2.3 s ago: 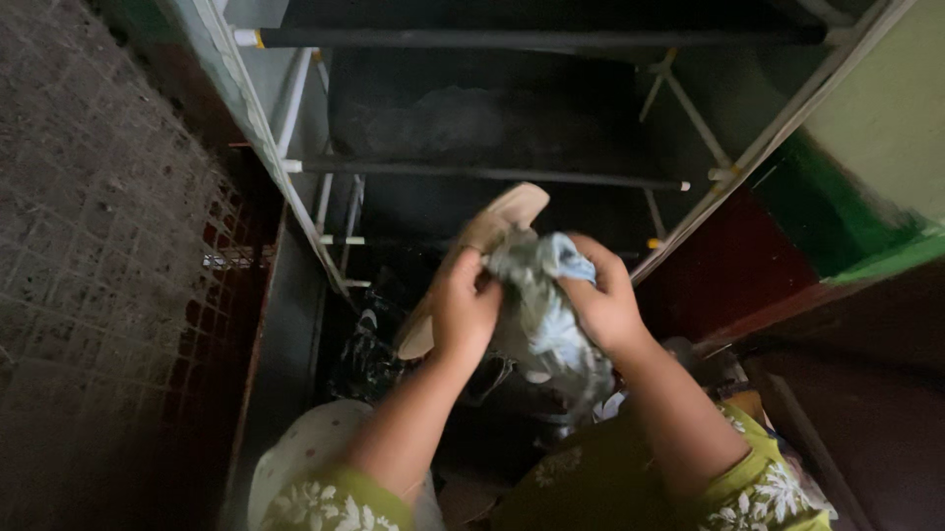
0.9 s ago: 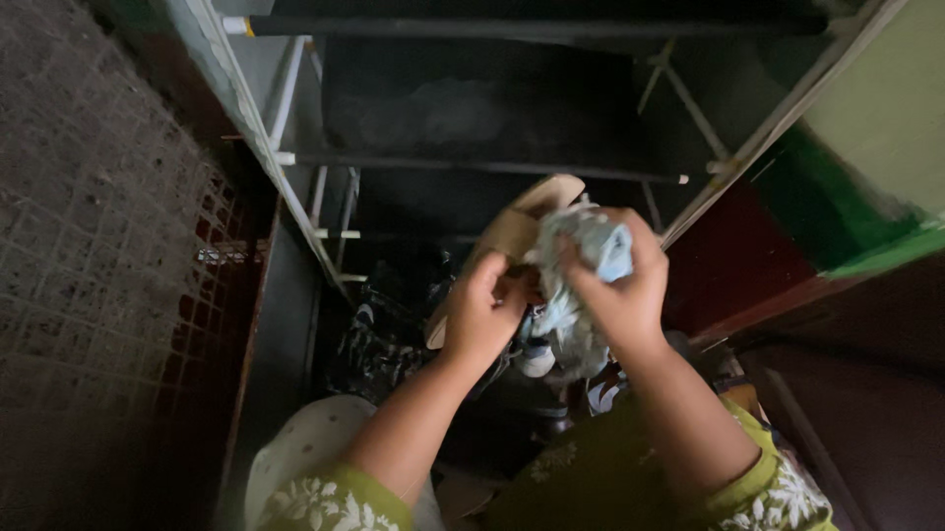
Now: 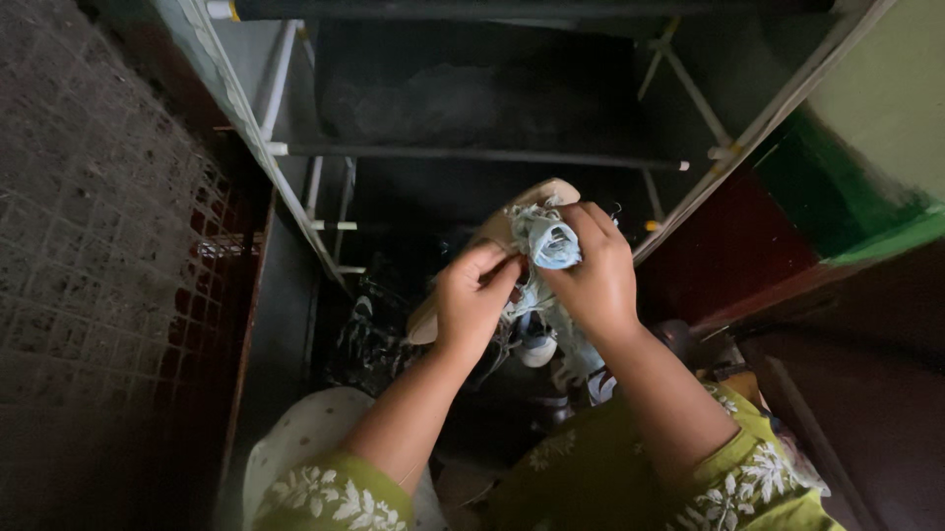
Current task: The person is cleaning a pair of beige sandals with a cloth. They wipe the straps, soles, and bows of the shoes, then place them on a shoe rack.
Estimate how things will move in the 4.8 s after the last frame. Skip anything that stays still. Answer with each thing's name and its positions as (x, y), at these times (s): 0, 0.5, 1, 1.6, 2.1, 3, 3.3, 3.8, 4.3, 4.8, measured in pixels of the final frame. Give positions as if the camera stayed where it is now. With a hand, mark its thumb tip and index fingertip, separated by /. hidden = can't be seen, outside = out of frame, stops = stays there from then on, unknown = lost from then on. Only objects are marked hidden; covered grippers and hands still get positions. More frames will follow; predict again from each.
beige sandal: (496, 240) (493, 241) (483, 240) (483, 238) (480, 239) (445, 252) (458, 247) (492, 267) (487, 272) (481, 277)
frayed light blue cloth: (546, 263) (546, 264) (537, 264) (560, 263) (549, 261) (556, 264) (547, 268) (601, 250) (547, 278) (515, 276)
left hand: (518, 264)/(520, 256) (516, 256)/(517, 245) (512, 254)/(510, 255) (510, 251)/(511, 249) (508, 251)/(504, 260) (501, 274)/(511, 253) (499, 271)/(506, 258) (499, 280)/(499, 265) (530, 294)/(540, 291) (500, 274)/(510, 272)
right hand: (536, 257)/(555, 216) (539, 250)/(550, 214) (538, 258)/(540, 216) (552, 244)/(566, 208) (543, 247)/(557, 210) (548, 237)/(566, 210) (537, 254)/(553, 224) (648, 184)/(648, 184) (543, 254)/(563, 220) (525, 320)/(505, 242)

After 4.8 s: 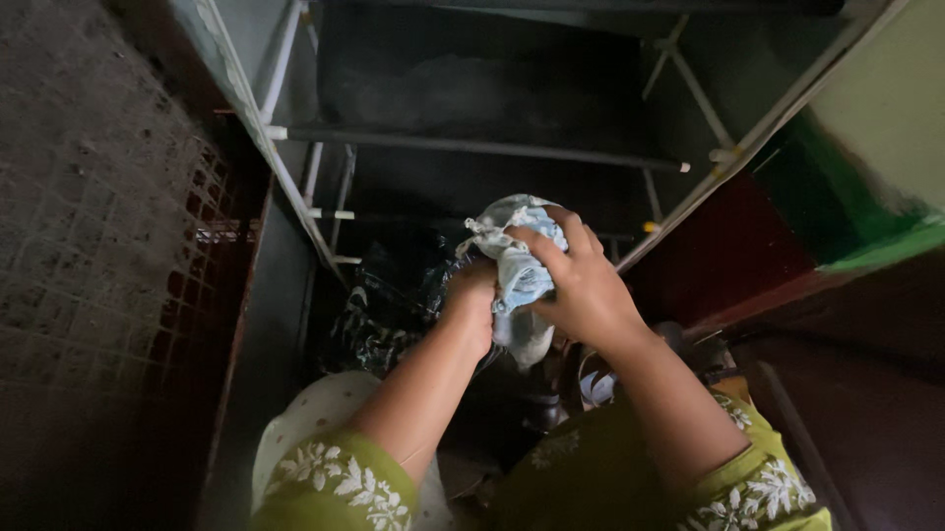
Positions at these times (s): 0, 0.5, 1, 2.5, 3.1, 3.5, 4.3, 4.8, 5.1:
beige sandal: (484, 265) (503, 261) (482, 239) (443, 246) (453, 289) (458, 272) (463, 275) (487, 258) (466, 274)
frayed light blue cloth: (520, 265) (570, 222) (618, 208) (537, 230) (516, 259) (541, 232) (538, 239) (528, 254) (555, 224)
left hand: (503, 264)/(513, 262) (503, 247)/(514, 254) (456, 208)/(509, 217) (482, 221)/(498, 203) (474, 219)/(505, 216) (488, 223)/(520, 225) (491, 227)/(516, 214) (493, 226)/(519, 221) (500, 224)/(528, 213)
right hand: (527, 311)/(511, 230) (558, 250)/(591, 188) (598, 233)/(646, 176) (558, 270)/(555, 210) (521, 298)/(533, 214) (531, 255)/(554, 207) (539, 276)/(562, 206) (526, 273)/(555, 210) (537, 254)/(579, 194)

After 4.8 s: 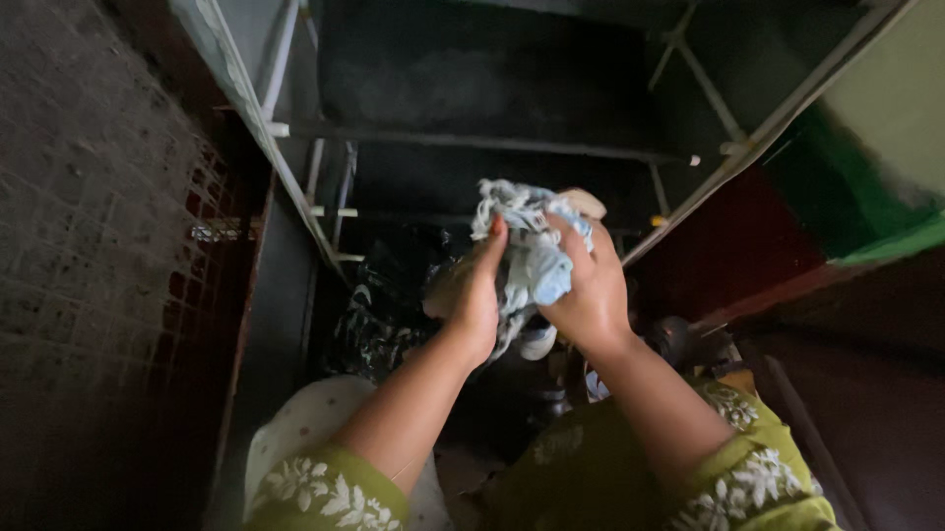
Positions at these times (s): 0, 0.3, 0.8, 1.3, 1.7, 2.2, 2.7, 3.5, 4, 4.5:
beige sandal: (487, 258) (467, 274) (471, 267) (470, 273) (467, 272) (466, 265) (505, 233) (461, 239) (489, 204) (508, 185)
frayed light blue cloth: (529, 254) (555, 222) (570, 212) (562, 221) (554, 219) (551, 219) (717, 196) (574, 215) (548, 257) (546, 279)
left hand: (493, 226)/(519, 220) (500, 224)/(528, 212) (492, 226)/(509, 221) (488, 227)/(517, 215) (491, 225)/(520, 212) (489, 221)/(517, 208) (510, 224)/(510, 213) (482, 213)/(498, 212) (473, 205)/(484, 199) (478, 193)/(492, 178)
right hand: (527, 273)/(555, 209) (538, 254)/(579, 192) (557, 244)/(595, 182) (550, 250)/(587, 188) (547, 246)/(581, 184) (543, 251)/(578, 186) (695, 194)/(759, 179) (588, 273)/(583, 211) (562, 299)/(580, 224) (566, 301)/(562, 242)

